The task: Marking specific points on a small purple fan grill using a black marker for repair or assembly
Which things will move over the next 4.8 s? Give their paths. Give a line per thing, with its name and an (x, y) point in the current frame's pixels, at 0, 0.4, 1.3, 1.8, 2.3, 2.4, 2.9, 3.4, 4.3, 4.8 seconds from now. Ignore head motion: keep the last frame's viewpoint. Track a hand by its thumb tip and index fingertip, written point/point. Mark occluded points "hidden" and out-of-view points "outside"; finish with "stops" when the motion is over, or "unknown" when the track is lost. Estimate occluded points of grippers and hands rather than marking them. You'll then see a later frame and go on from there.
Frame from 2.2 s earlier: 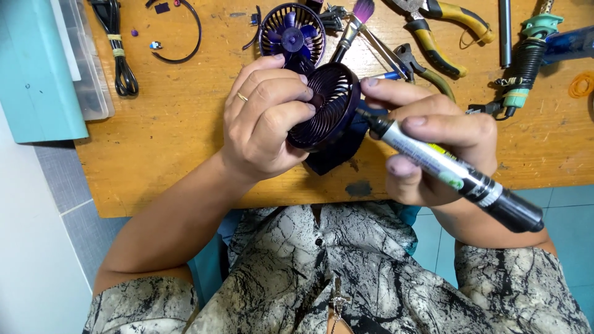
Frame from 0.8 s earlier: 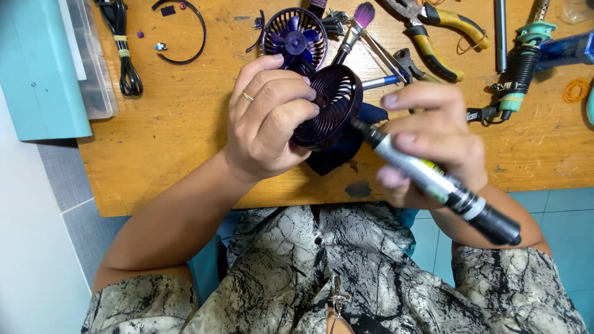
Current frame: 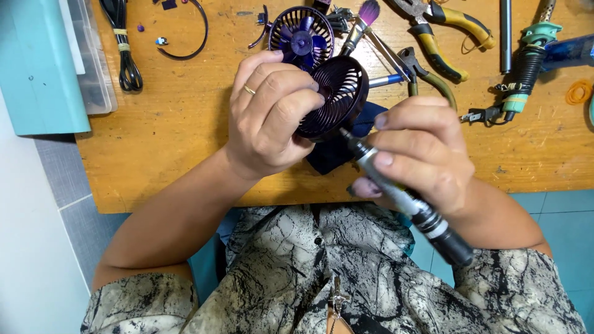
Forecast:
black marker with silver label: (407, 199) (412, 193) (415, 196) (422, 188) (431, 184) (426, 188) (435, 182) (436, 182) (429, 195) (424, 194)
left hand: (333, 118)/(317, 98) (334, 123)/(316, 99) (338, 129)/(316, 102) (330, 125)/(314, 103) (333, 132)/(316, 108) (334, 132)/(316, 107) (330, 136)/(315, 107) (339, 148)/(325, 100) (324, 117)/(330, 104) (323, 105)/(326, 100)
right hand: (363, 187)/(386, 159) (359, 180)/(381, 157) (368, 178)/(391, 155) (370, 171)/(396, 143) (374, 168)/(399, 142) (370, 172)/(394, 147) (382, 168)/(406, 141) (377, 171)/(402, 143) (372, 183)/(397, 152) (371, 176)/(397, 151)

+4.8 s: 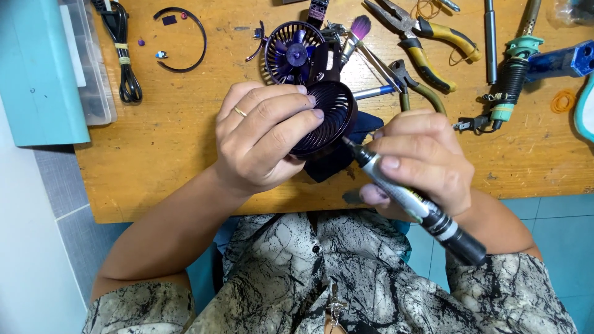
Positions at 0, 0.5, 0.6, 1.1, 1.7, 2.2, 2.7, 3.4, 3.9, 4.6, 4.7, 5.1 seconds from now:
black marker with silver label: (415, 201) (416, 196) (408, 200) (412, 196) (414, 190) (423, 181) (412, 192) (419, 187) (408, 192) stops
left hand: (316, 117)/(320, 112) (322, 123)/(320, 113) (322, 120)/(320, 112) (326, 121)/(319, 110) (323, 119)/(316, 111) (333, 121)/(314, 109) (330, 118)/(313, 109) (333, 124)/(317, 109) (321, 118)/(315, 108) (310, 114)/(315, 106) (311, 115)/(315, 106) (314, 115)/(315, 106)
right hand: (365, 184)/(388, 160) (363, 181)/(386, 159) (360, 186)/(382, 160) (361, 186)/(383, 159) (363, 175)/(386, 153) (367, 169)/(391, 148) (368, 177)/(390, 156) (366, 170)/(390, 151) (360, 179)/(383, 157) (359, 185)/(380, 160) stops

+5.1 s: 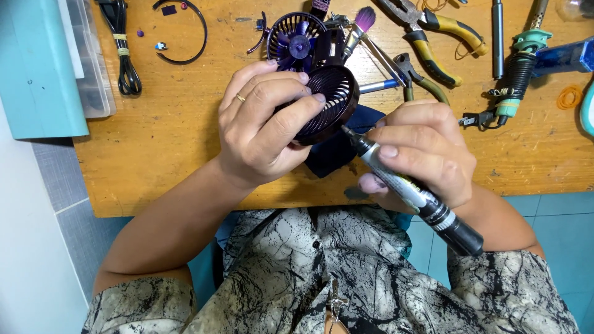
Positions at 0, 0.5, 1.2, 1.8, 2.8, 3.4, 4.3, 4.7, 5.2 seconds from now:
black marker with silver label: (413, 190) (407, 196) (421, 187) (420, 187) (417, 188) (415, 179) (422, 171) (409, 185) (412, 179)
left hand: (318, 108)/(319, 99) (314, 105)/(318, 99) (333, 122)/(317, 102) (328, 116)/(317, 103) (337, 120)/(313, 109) (335, 111)/(310, 107) (347, 124)/(309, 110) (344, 120)/(308, 110) (340, 117)/(309, 111)
right hand: (360, 183)/(384, 156) (357, 189)/(378, 162) (370, 178)/(395, 150) (367, 177)/(392, 152) (366, 173)/(392, 147) (365, 164)/(391, 141) (368, 159)/(395, 136) (360, 172)/(385, 144) (361, 170)/(384, 147)

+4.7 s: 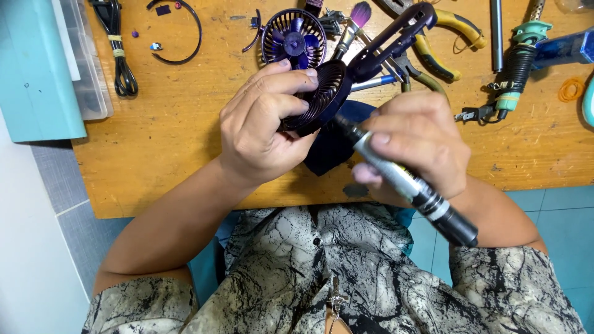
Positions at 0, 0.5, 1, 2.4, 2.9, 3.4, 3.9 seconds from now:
black marker with silver label: (407, 182) (410, 176) (413, 177) (404, 186) (427, 167) (411, 183) (403, 188)
left hand: (340, 117)/(303, 108) (336, 114)/(305, 108) (335, 113)/(305, 107) (335, 117)/(308, 110) (339, 132)/(310, 111) (328, 118)/(310, 111) (322, 115)/(310, 111)
right hand: (357, 169)/(382, 141) (358, 167)/(381, 143) (362, 165)/(385, 139) (357, 169)/(378, 147) (373, 154)/(395, 132) (360, 169)/(384, 141) (355, 177)/(377, 150)

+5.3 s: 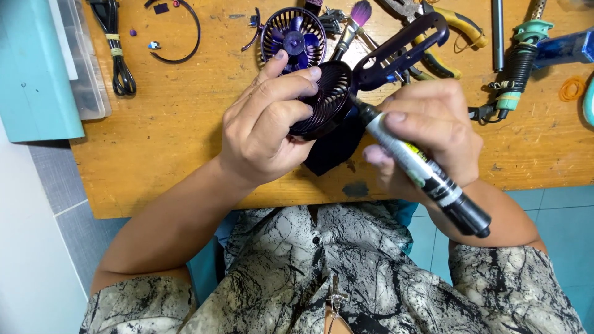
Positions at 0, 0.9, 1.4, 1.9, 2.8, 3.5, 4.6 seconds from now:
black marker with silver label: (420, 166) (413, 179) (418, 173) (407, 189) (413, 187) (409, 184) (415, 187)
left hand: (338, 117)/(306, 114) (339, 122)/(301, 116) (339, 120)/(301, 118) (340, 131)/(300, 119) (340, 126)/(301, 119) (342, 135)/(302, 120) (342, 136)/(300, 120)
right hand: (368, 151)/(391, 129) (360, 161)/(383, 139) (362, 165)/(388, 141) (357, 172)/(379, 148) (360, 171)/(382, 147) (359, 171)/(381, 147) (369, 166)/(388, 147)

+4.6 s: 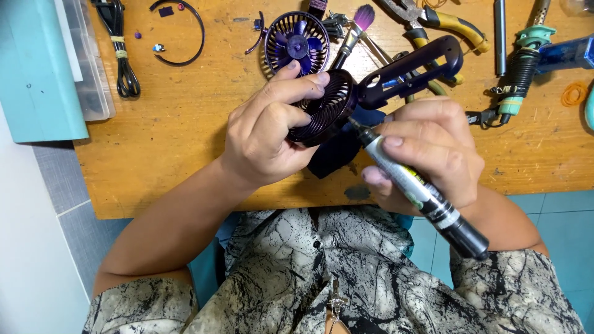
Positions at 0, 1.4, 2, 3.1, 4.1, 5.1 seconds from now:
dark purple fan grill with handle: (343, 97) (337, 116) (329, 147) (328, 98) (331, 128) (330, 105)
black marker with silver label: (419, 189) (441, 176) (444, 179) (488, 130) (416, 105) (457, 157)
left hand: (346, 138)/(304, 121) (294, 107)/(299, 27) (301, 152)/(333, 70) (317, 126)/(276, 86) (313, 161)/(324, 121) (310, 143)/(330, 118)
right hand: (372, 167)/(392, 149) (381, 164)/(432, 177) (385, 172)/(437, 179) (451, 111)/(469, 84) (365, 125)/(384, 84) (415, 142)/(419, 103)

